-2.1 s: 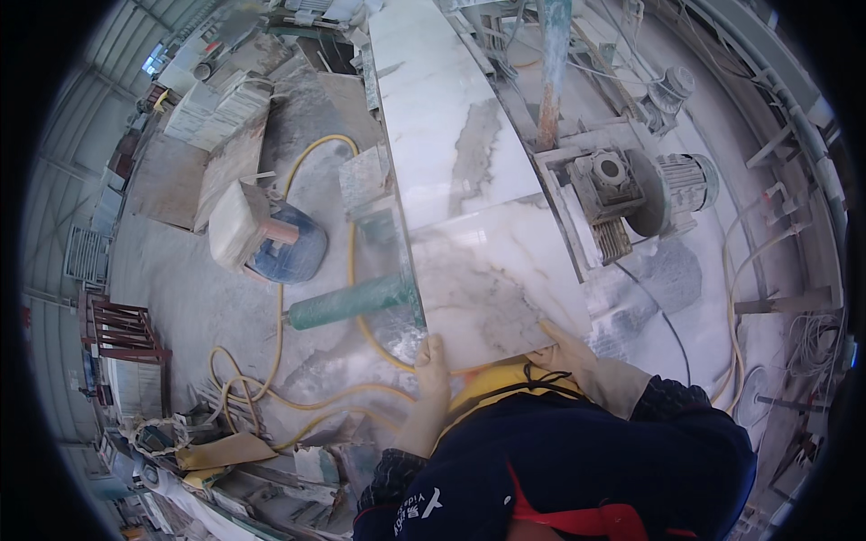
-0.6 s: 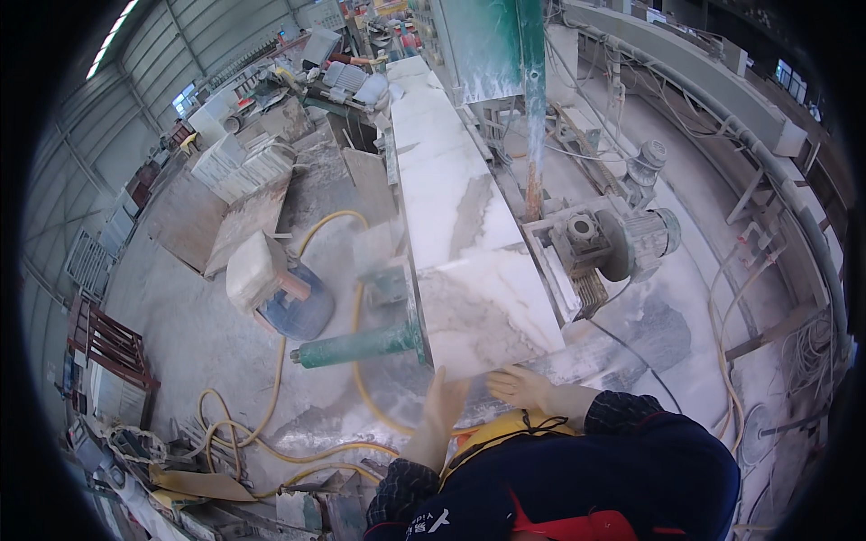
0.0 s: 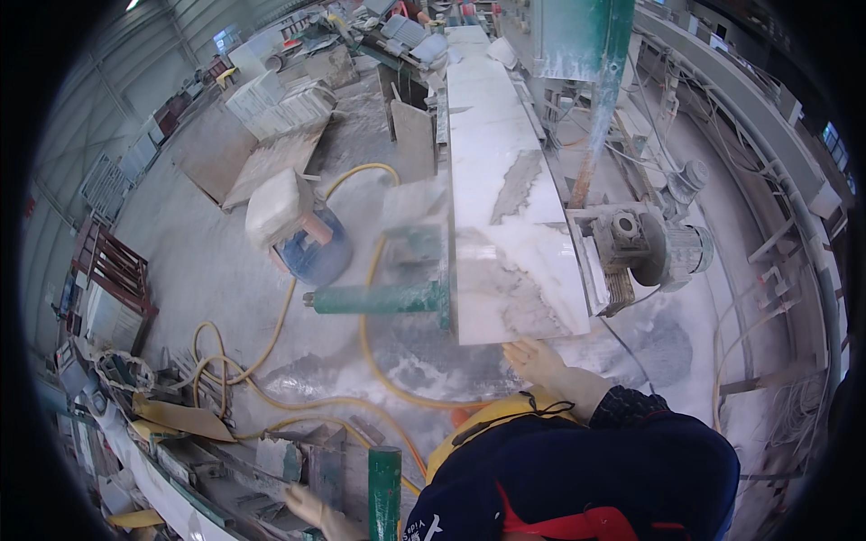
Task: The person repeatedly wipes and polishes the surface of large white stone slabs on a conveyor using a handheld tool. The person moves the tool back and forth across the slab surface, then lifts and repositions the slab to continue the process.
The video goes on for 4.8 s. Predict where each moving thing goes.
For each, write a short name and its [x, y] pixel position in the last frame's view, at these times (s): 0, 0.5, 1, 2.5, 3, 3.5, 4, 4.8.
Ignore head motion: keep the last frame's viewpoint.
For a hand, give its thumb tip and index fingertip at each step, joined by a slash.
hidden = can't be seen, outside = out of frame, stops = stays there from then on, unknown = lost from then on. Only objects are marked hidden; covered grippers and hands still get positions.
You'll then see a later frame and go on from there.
white stone slab with grey-brown veins: [518, 281] [479, 298] [472, 303] [435, 359] [409, 469] stops
left hand: [293, 484]/[285, 484] outside outside outside outside outside outside outside
right hand: [513, 361]/[503, 351] [523, 331]/[513, 333] [522, 327]/[514, 331] [516, 331]/[511, 328] [532, 354]/[528, 352] [467, 382]/[464, 378] [441, 419]/[440, 412] [422, 389]/[421, 391]

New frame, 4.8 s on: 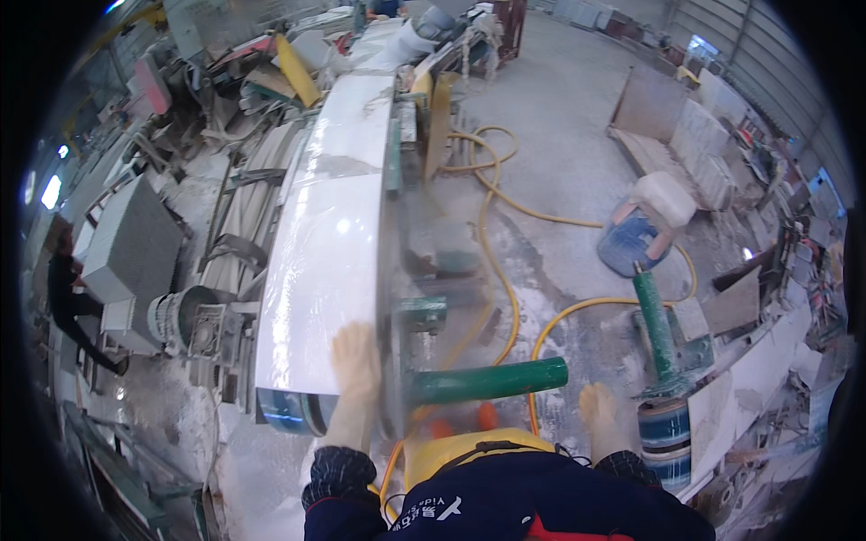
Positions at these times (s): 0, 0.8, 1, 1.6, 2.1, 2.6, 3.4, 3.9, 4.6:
plain white square stone slab: [318, 329] [318, 329] [318, 329] [318, 329] [318, 329] [318, 329] [318, 329] [303, 364] [298, 368]
left hand: [373, 347]/[365, 324] [279, 357]/[261, 345] [281, 340]/[265, 327] [268, 397]/[254, 383] [324, 358]/[304, 346] [325, 366]/[306, 354] [328, 375]/[308, 362] [328, 380]/[308, 367] [328, 386]/[306, 375]
right hand: [598, 386]/[593, 385] [565, 350]/[559, 344] [571, 358]/[566, 351] [548, 356]/[542, 349] [531, 341]/[525, 338] [533, 345]/[527, 342] [531, 345]/[526, 342] [530, 342]/[527, 340] [409, 333]/[400, 328]

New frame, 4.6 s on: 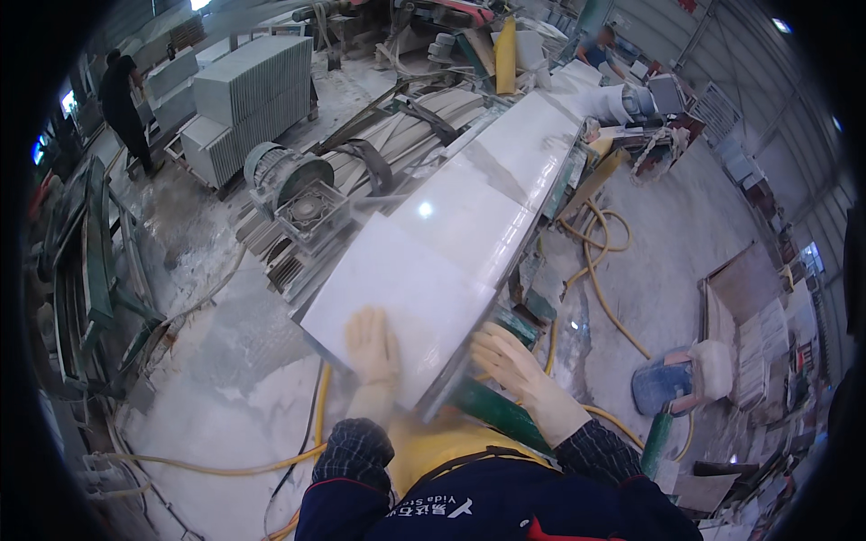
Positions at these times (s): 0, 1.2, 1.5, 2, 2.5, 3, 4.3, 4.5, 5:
plain white square stone slab: [399, 304] [479, 355] [611, 485] outside outside outside stops
left hand: [391, 335]/[379, 312] [399, 371]/[397, 363] [558, 433]/[550, 430] [608, 531]/[597, 522] [600, 525]/[584, 523] [610, 524]/[597, 520] stops
right hand: [498, 340]/[487, 330] [492, 403]/[498, 375] [580, 519]/[580, 502] outside outside outside outside outside outside

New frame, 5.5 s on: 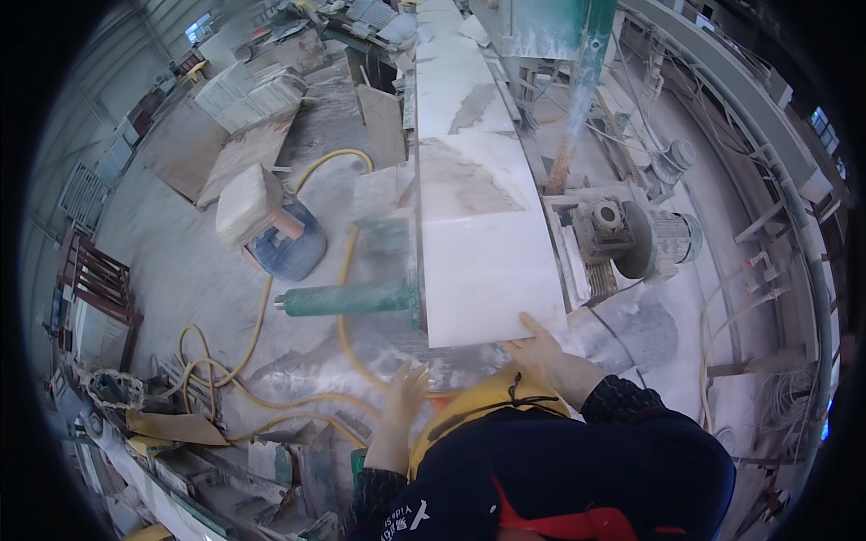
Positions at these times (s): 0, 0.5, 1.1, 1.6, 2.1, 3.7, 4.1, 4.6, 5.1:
plain white square stone slab: [491, 277] [472, 297] [456, 295] [437, 312] [440, 325] outside stops
left hand: [406, 370]/[414, 362] [339, 435]/[343, 427] [315, 482]/[303, 487] [319, 487]/[307, 494] [327, 495]/[314, 503] outside outside outside outside
right hand: [520, 325]/[508, 325] [525, 312]/[511, 320] [526, 308]/[511, 324] [518, 316]/[503, 323] [506, 307]/[492, 311] [412, 407]/[411, 402] [385, 419]/[385, 413] [326, 453]/[328, 451] [350, 430]/[350, 427]

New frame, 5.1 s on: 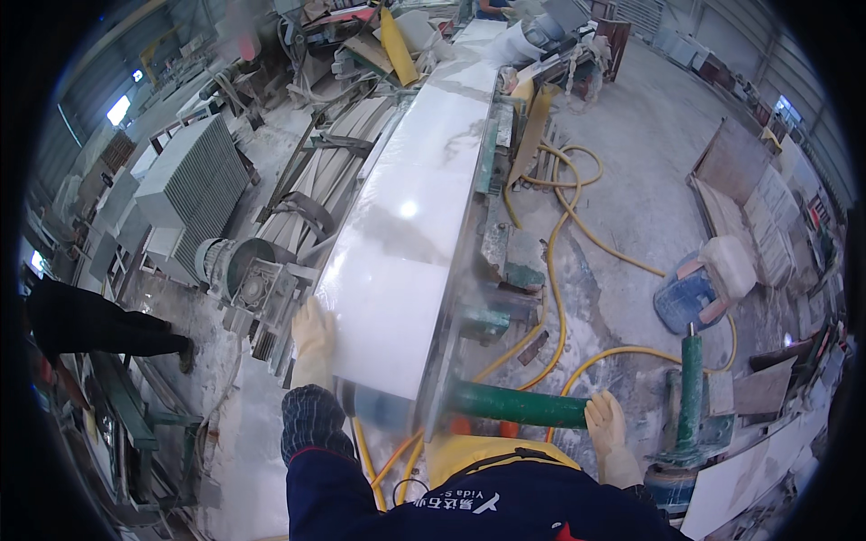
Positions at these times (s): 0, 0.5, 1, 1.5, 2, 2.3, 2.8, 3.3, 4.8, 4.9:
plain white square stone slab: [383, 322] [383, 322] [383, 322] [383, 322] [383, 322] [383, 322] [383, 322] [383, 322] [335, 374] [337, 373]
left hand: [327, 316]/[311, 298] [299, 362]/[290, 349] [387, 339]/[374, 319] [387, 342]/[374, 323] [384, 348]/[371, 328] [313, 363]/[296, 349] [299, 372]/[291, 358] [294, 391]/[284, 375] [350, 388]/[339, 398] [352, 386]/[340, 398]
right hand: [613, 398]/[605, 392] [586, 377]/[579, 374] [580, 374]/[573, 371] [577, 373]/[571, 371] [575, 373]/[570, 371] [574, 374]/[569, 373] [574, 377]/[569, 372] [573, 377]/[568, 373] [490, 305]/[483, 290] [476, 297]/[470, 284]

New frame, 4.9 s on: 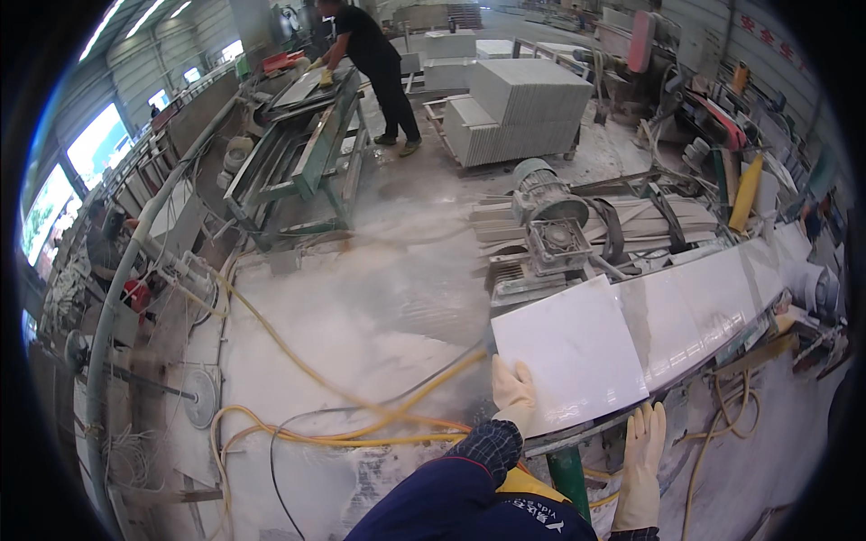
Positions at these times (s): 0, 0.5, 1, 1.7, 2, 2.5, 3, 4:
plain white square stone slab: [568, 356] [564, 355] [592, 367] outside hidden hidden hidden hidden
left hand: [519, 363]/[497, 357] [520, 369]/[495, 360] [512, 353]/[504, 337] [621, 539]/[622, 534] outside outside outside outside
right hand: [658, 416]/[657, 404] [629, 399]/[616, 388] [554, 385]/[553, 377] outside outside outside outside outside

